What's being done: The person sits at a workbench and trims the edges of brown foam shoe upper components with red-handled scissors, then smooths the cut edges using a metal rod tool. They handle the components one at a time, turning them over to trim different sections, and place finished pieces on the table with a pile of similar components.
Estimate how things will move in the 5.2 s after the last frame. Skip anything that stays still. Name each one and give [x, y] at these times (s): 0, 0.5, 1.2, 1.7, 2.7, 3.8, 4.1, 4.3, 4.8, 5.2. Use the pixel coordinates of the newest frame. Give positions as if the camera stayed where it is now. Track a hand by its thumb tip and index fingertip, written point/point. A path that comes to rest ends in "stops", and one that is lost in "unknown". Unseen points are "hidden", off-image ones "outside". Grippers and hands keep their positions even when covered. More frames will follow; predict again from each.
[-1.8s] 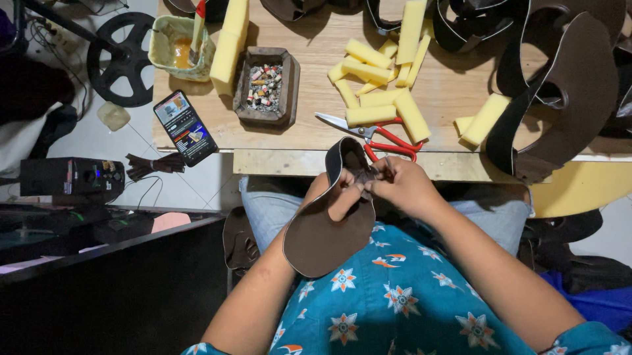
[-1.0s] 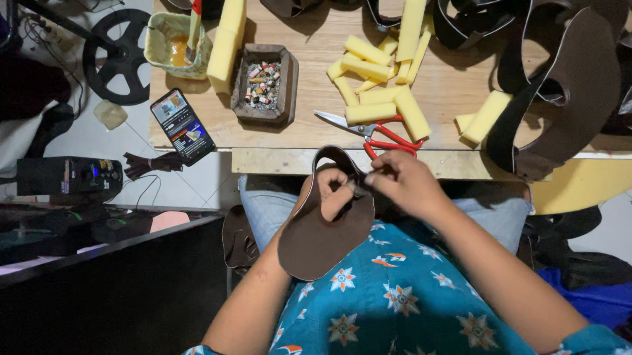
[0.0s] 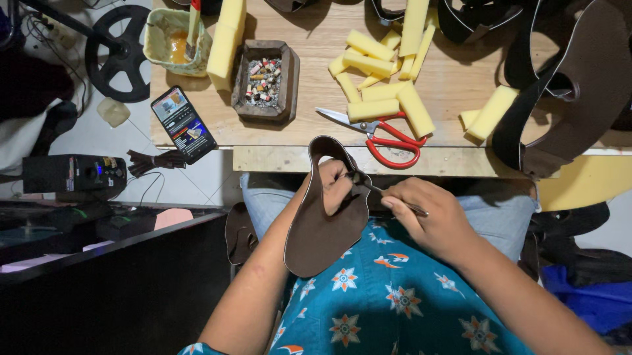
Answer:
brown and black shoe upper: [326, 225] [326, 221] [325, 218] [323, 222] [322, 222] [362, 239] [359, 246] [355, 247] [358, 245] [343, 246]
thin metal rod tool: [397, 199] [396, 198] [398, 195] [396, 185] [398, 199] [399, 177] [396, 185] [395, 180] [400, 180] [404, 179]
left hand: [363, 198]/[352, 193] [360, 187]/[352, 181] [358, 193]/[356, 184] [354, 178]/[350, 183] [356, 178]/[354, 184] [360, 170]/[361, 164] [369, 174]/[367, 162] [355, 179]/[361, 175] [360, 182]/[367, 177] [371, 192]/[375, 174]
right hand: [386, 204]/[389, 197] [387, 202]/[389, 195] [391, 198]/[392, 192] [394, 181]/[389, 185] [391, 197]/[393, 195] [379, 201]/[375, 189] [375, 204]/[371, 193] [379, 198]/[373, 193] [380, 194]/[374, 190] [380, 200]/[383, 185]

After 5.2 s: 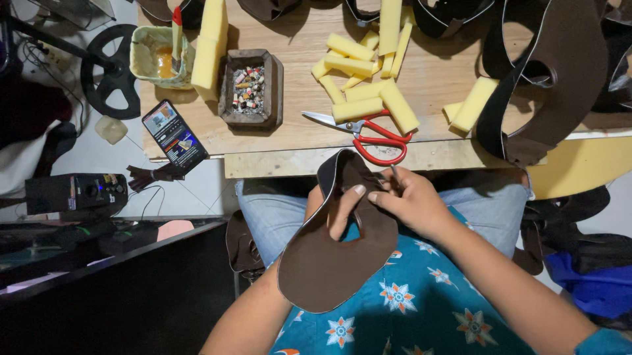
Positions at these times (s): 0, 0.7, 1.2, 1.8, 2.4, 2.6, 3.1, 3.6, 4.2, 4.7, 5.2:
brown and black shoe upper: [338, 247] [322, 206] [330, 214] [349, 216] [358, 245] [358, 246] [364, 241] [356, 249] [353, 230] [361, 223] [348, 247]
thin metal rod tool: [395, 176] [389, 174] [378, 171] [398, 161] [392, 172] [389, 176] [383, 186] [386, 176] [384, 181] [383, 185] [391, 189]
left hand: [361, 191]/[364, 173] [365, 179]/[361, 187] [366, 196]/[352, 193] [350, 180]/[353, 172] [354, 181]/[353, 179] [351, 178]/[346, 178] [356, 188]/[353, 182] [359, 191]/[359, 182] [360, 189]/[361, 176] [362, 189]/[362, 181] [363, 191]/[367, 181]
right hand: [372, 198]/[375, 183] [367, 199]/[372, 181] [369, 179]/[373, 172] [377, 175]/[375, 169] [363, 195]/[373, 181] [367, 196]/[370, 180] [372, 193]/[371, 182] [368, 191]/[380, 168] [368, 191]/[375, 180] [368, 194]/[373, 182] [374, 188]/[378, 182]

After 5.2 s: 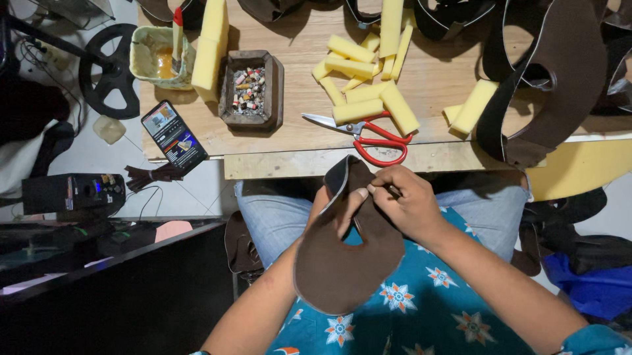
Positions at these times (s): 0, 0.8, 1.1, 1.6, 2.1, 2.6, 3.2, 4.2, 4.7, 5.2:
brown and black shoe upper: [348, 248] [339, 218] [362, 167] [403, 116] [393, 106] [347, 110] [358, 155] [302, 171] [306, 169] [310, 170]
thin metal rod tool: [391, 190] hidden hidden hidden hidden hidden hidden [389, 154] [385, 142] [396, 138]
left hand: [363, 192]/[367, 182] [371, 210]/[372, 183] [355, 173]/[358, 161] [363, 134]/[353, 116] [349, 138]/[345, 120] [341, 152]/[341, 143] [355, 206]/[346, 152] [368, 144]/[362, 146] [370, 144]/[376, 149] [375, 147]/[372, 152]
right hand: [373, 189]/[377, 183] [374, 187]/[376, 179] [387, 161]/[388, 148] [375, 129]/[374, 125] [369, 140]/[368, 128] [361, 146]/[370, 128] [380, 152]/[379, 143] [368, 166]/[377, 149] [380, 148]/[382, 139] [386, 147]/[391, 138]

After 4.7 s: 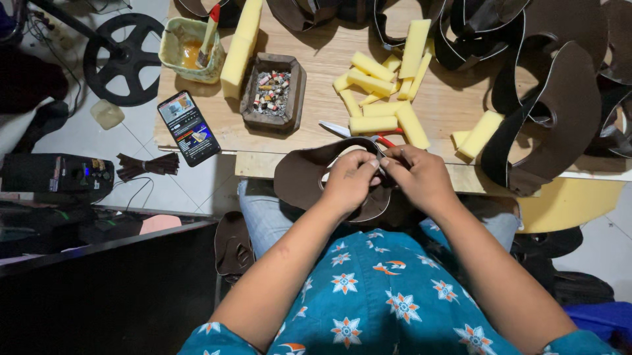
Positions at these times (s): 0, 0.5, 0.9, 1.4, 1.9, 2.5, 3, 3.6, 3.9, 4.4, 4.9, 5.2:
brown and black shoe upper: [311, 177] [315, 178] [316, 175] [316, 176] [313, 174] [314, 174] [314, 178] [315, 179] [314, 179] [315, 179] [348, 156] [356, 154]
thin metal rod tool: [391, 160] [401, 158] [401, 155] [434, 171] [428, 177] [411, 182] [417, 177] [427, 175] [421, 174] [426, 176] [448, 167] [449, 166]
left hand: [376, 161]/[380, 166] [380, 164]/[376, 169] [378, 160]/[373, 164] [378, 158]/[377, 163] [371, 159]/[370, 165] [376, 160]/[374, 166] [378, 162]/[374, 167] [377, 162]/[375, 168] [377, 162]/[374, 169] [378, 162]/[376, 167] [311, 183]/[311, 172] [348, 185]/[352, 187]
right hand: [386, 165]/[388, 157] [391, 165]/[396, 158] [397, 156]/[399, 148] [423, 167]/[422, 165] [414, 170]/[415, 168] [396, 175]/[399, 170] [403, 170]/[404, 166] [416, 171]/[415, 168] [408, 169]/[409, 165] [414, 172]/[416, 170] [436, 159]/[428, 165] [446, 157]/[433, 163]

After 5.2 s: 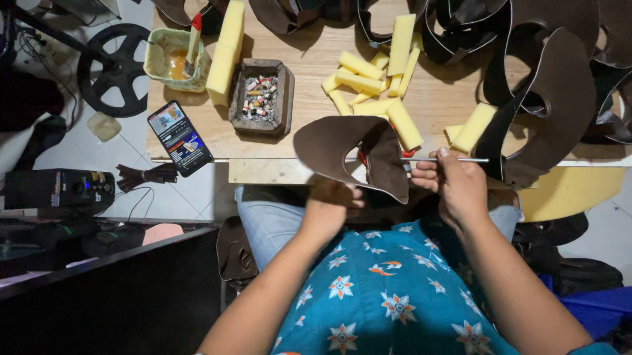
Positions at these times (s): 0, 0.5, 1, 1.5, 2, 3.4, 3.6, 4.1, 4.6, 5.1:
brown and black shoe upper: [352, 152] [325, 202] [307, 205] [336, 201] [322, 222] [372, 194] [438, 131] [371, 110] [368, 136] [363, 148]
thin metal rod tool: [446, 160] [422, 181] [425, 179] hidden hidden hidden hidden hidden hidden hidden
left hand: [345, 185]/[349, 186] [351, 187]/[361, 176] [345, 186]/[352, 182] [352, 181]/[368, 188] [378, 234]/[351, 180] [353, 187]/[354, 163] [380, 189]/[369, 147] [342, 146]/[343, 126] [342, 154]/[348, 140] [344, 158]/[346, 141]
right hand: [443, 151]/[430, 157] [418, 172]/[407, 179] [423, 171]/[412, 170] [365, 198]/[365, 192] [360, 207]/[367, 201] [379, 180]/[380, 172] [397, 140]/[402, 139] [390, 132]/[381, 133] [382, 155]/[380, 141] [386, 161]/[389, 144]

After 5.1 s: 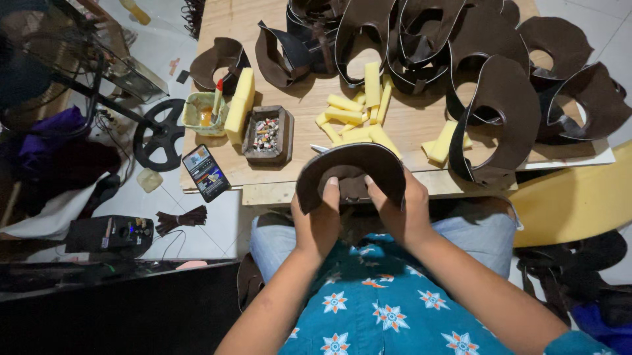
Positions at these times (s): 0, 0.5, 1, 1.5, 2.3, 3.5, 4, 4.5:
brown and black shoe upper: [351, 173] [273, 137] [346, 157] [308, 228] [296, 246] [373, 181] [372, 186] [378, 194]
red-handled scissors: [320, 149] [320, 149] [345, 165] [346, 148] [415, 94] [354, 208] [364, 219] [365, 221]
left hand: [333, 181]/[335, 168] [272, 172]/[277, 171] [293, 184]/[296, 173] [315, 190]/[326, 190] [323, 194]/[336, 201] [315, 188]/[327, 190] [321, 200]/[331, 206] [325, 202]/[336, 211]
right hand: [372, 183]/[374, 168] [389, 179]/[394, 156] [372, 180]/[361, 159] [376, 170]/[377, 156] [402, 136]/[407, 106] [409, 245]/[410, 213] [412, 255]/[417, 223] [411, 258]/[408, 227]

